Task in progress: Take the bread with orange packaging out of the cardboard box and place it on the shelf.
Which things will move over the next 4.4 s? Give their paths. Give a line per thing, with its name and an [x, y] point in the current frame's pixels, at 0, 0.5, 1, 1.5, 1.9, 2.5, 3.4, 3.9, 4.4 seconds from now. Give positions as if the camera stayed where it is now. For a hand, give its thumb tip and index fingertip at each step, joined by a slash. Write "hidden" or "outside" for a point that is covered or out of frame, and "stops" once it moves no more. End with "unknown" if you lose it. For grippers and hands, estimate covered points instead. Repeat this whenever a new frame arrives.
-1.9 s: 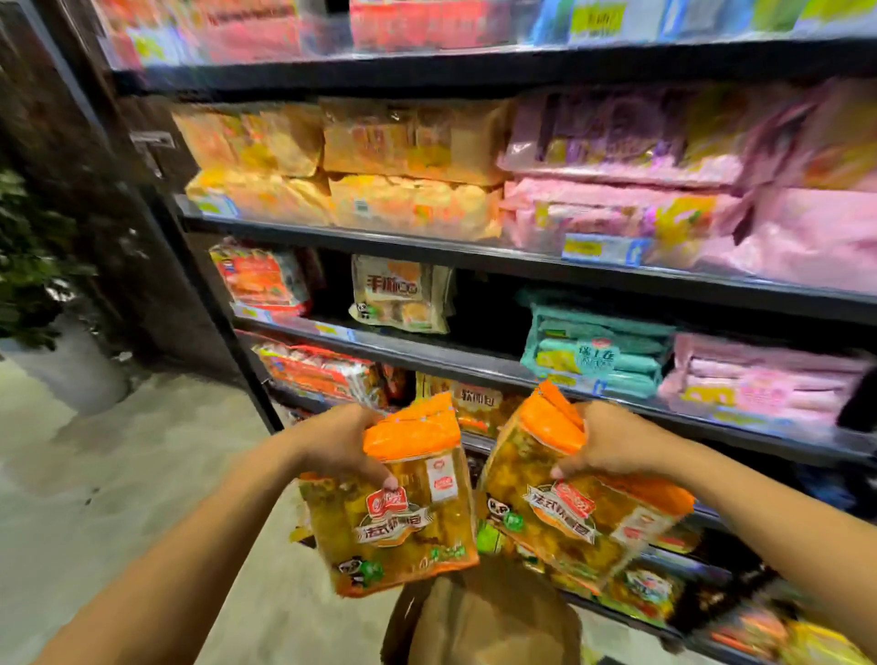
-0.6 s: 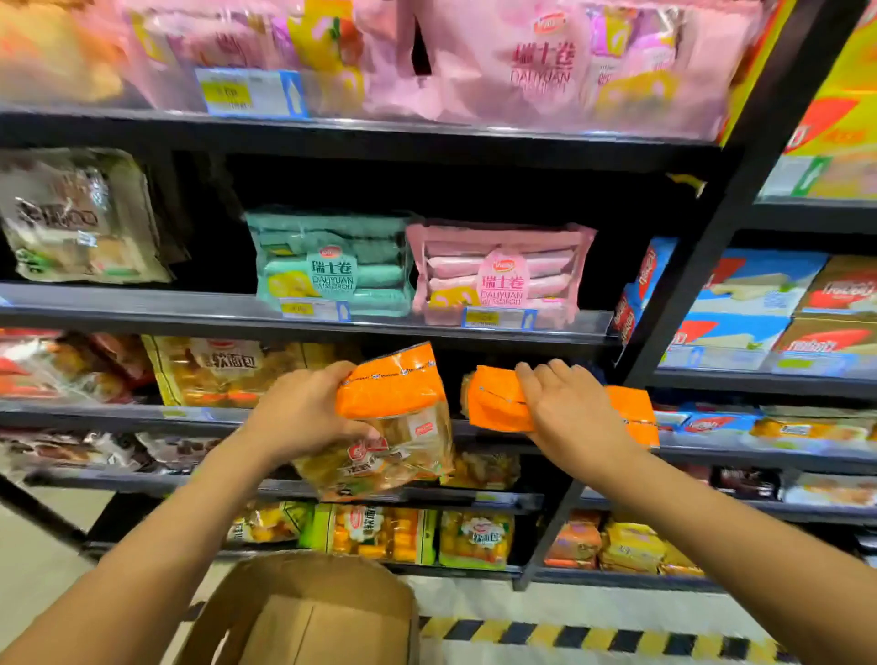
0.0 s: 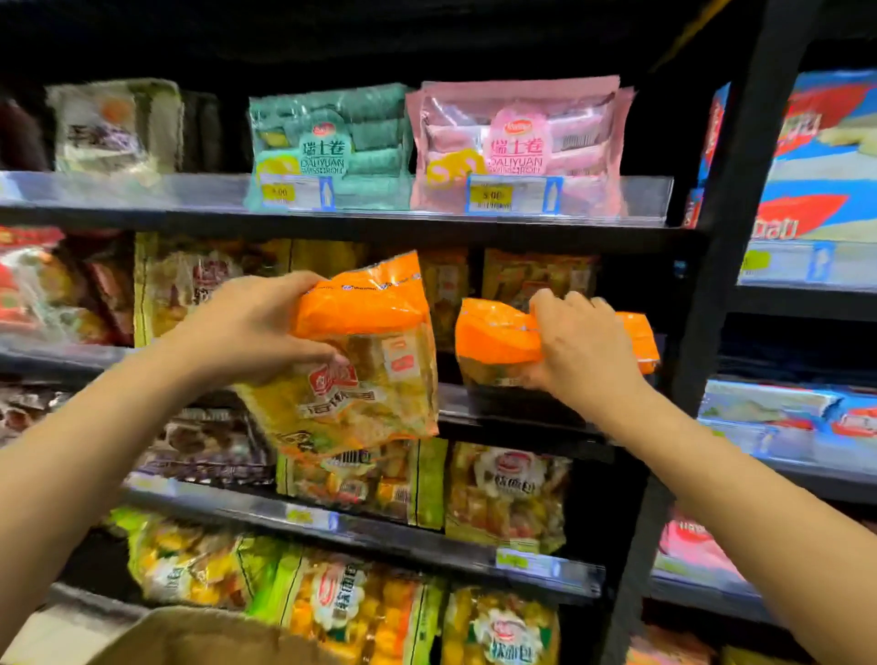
orange bread bag: [349, 363] [363, 369] [370, 369] [372, 370] [392, 372] [400, 374] [389, 343] [395, 329] [395, 324]
orange bread bag: [548, 350] [548, 310] [544, 309] [537, 311] [545, 353] [545, 353] [545, 353] [514, 360] [505, 356]
left hand: [350, 370]/[337, 296] [382, 347]/[359, 288] [382, 336]/[366, 289] [390, 337]/[372, 290] [401, 330]/[381, 297] [368, 299]/[300, 243] [360, 341]/[342, 310] [377, 308]/[355, 301] [376, 295]/[348, 301]
right hand: [527, 374]/[547, 325] [518, 310]/[540, 279] [523, 289]/[603, 277] [519, 288]/[578, 293] [430, 386]/[448, 332] [433, 363]/[433, 350] [471, 357]/[492, 335] [520, 406]/[529, 373] [538, 376]/[548, 383]

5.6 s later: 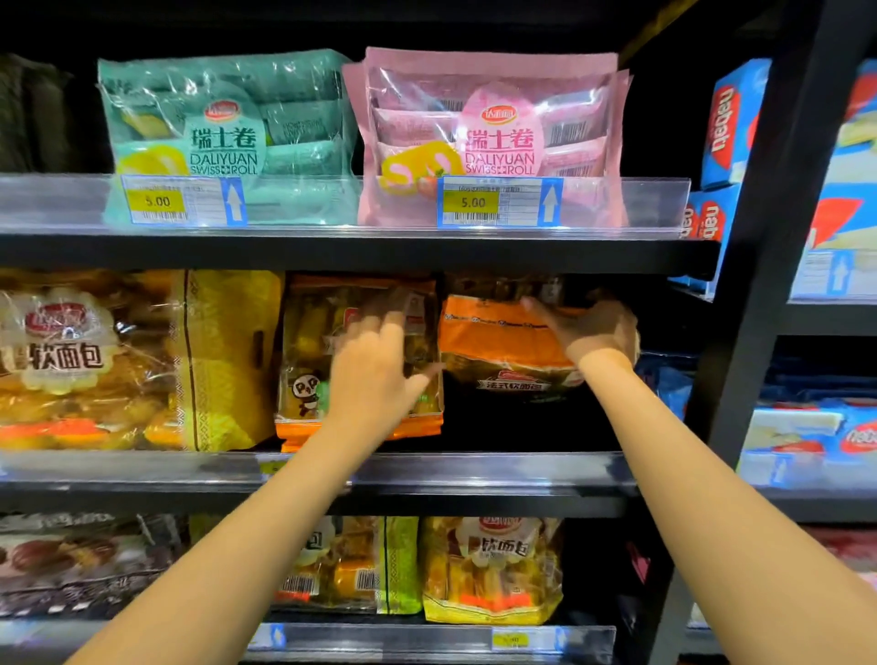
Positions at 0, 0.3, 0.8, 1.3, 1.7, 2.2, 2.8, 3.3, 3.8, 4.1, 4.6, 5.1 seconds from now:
orange bread bag: [360, 361] [351, 364] [349, 362] [348, 360] [358, 346] [353, 350] [357, 341] [355, 343] [357, 342] [354, 346] [348, 356] [348, 356]
orange bread bag: [528, 346] [515, 342] [517, 346] [503, 338] [503, 340] [500, 338] [496, 336] [498, 334] [494, 333] [500, 337] [498, 350] [498, 350]
left hand: [440, 366]/[391, 329] [474, 354]/[439, 310] [450, 363]/[397, 355] [408, 424]/[365, 406] [413, 394]/[366, 317] [391, 379]/[357, 303] [394, 369]/[370, 292] [393, 368]/[367, 285] [395, 369]/[368, 289] [388, 351]/[355, 295] [360, 367]/[328, 336] [229, 530]/[192, 467]
right hand: [527, 294]/[583, 300] [531, 324]/[590, 296] [522, 335]/[571, 318] [510, 359]/[559, 322] [507, 360]/[557, 325] [478, 327]/[580, 288] [479, 330]/[549, 311] [447, 344]/[515, 278] [450, 354]/[508, 281] [464, 346]/[529, 287] [491, 368]/[533, 345] [330, 636]/[361, 550]

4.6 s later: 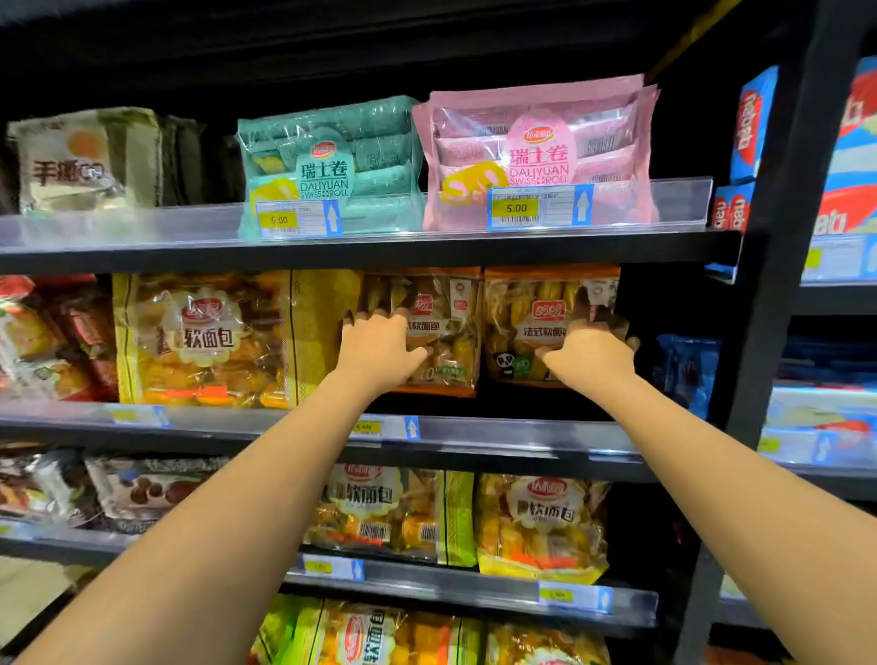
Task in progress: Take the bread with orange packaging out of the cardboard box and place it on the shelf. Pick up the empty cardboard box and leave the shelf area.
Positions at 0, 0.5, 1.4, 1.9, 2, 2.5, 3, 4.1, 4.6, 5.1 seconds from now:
left hand: [424, 347]/[398, 322] [330, 463]/[303, 417] outside outside outside unknown
right hand: [536, 349]/[576, 331] [403, 551]/[426, 491] outside outside/[539, 663] outside/[588, 633] unknown

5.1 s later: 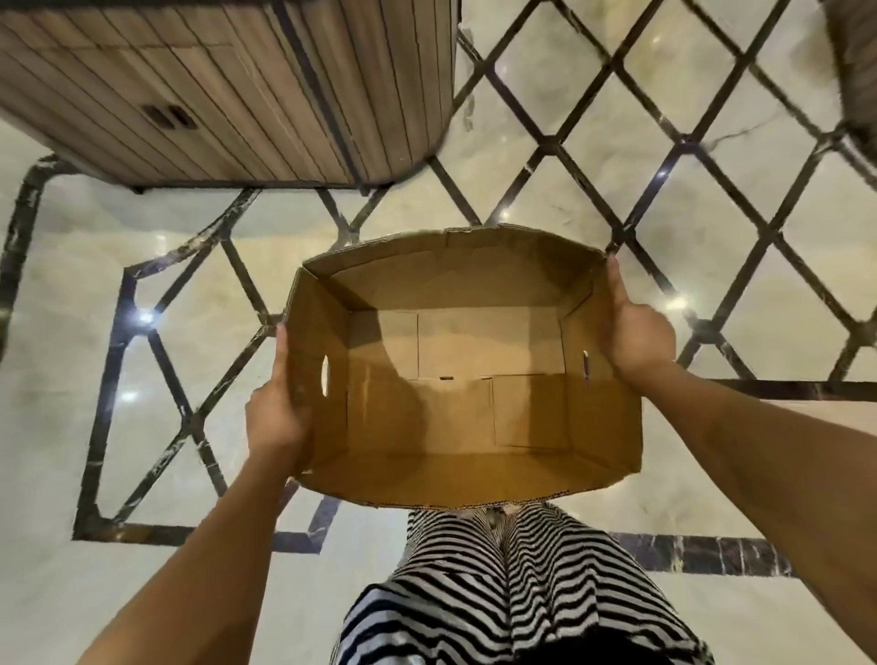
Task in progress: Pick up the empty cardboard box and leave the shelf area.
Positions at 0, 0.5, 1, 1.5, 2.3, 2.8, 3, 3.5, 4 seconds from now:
open cardboard box: [459, 370] [584, 198] [705, 42] outside outside outside outside outside outside
left hand: [297, 384]/[272, 322] [435, 174]/[438, 99] [544, 34]/outside outside outside outside outside outside outside
right hand: [627, 332]/[614, 256] [759, 201]/[780, 122] [874, 52]/outside outside outside outside outside outside outside

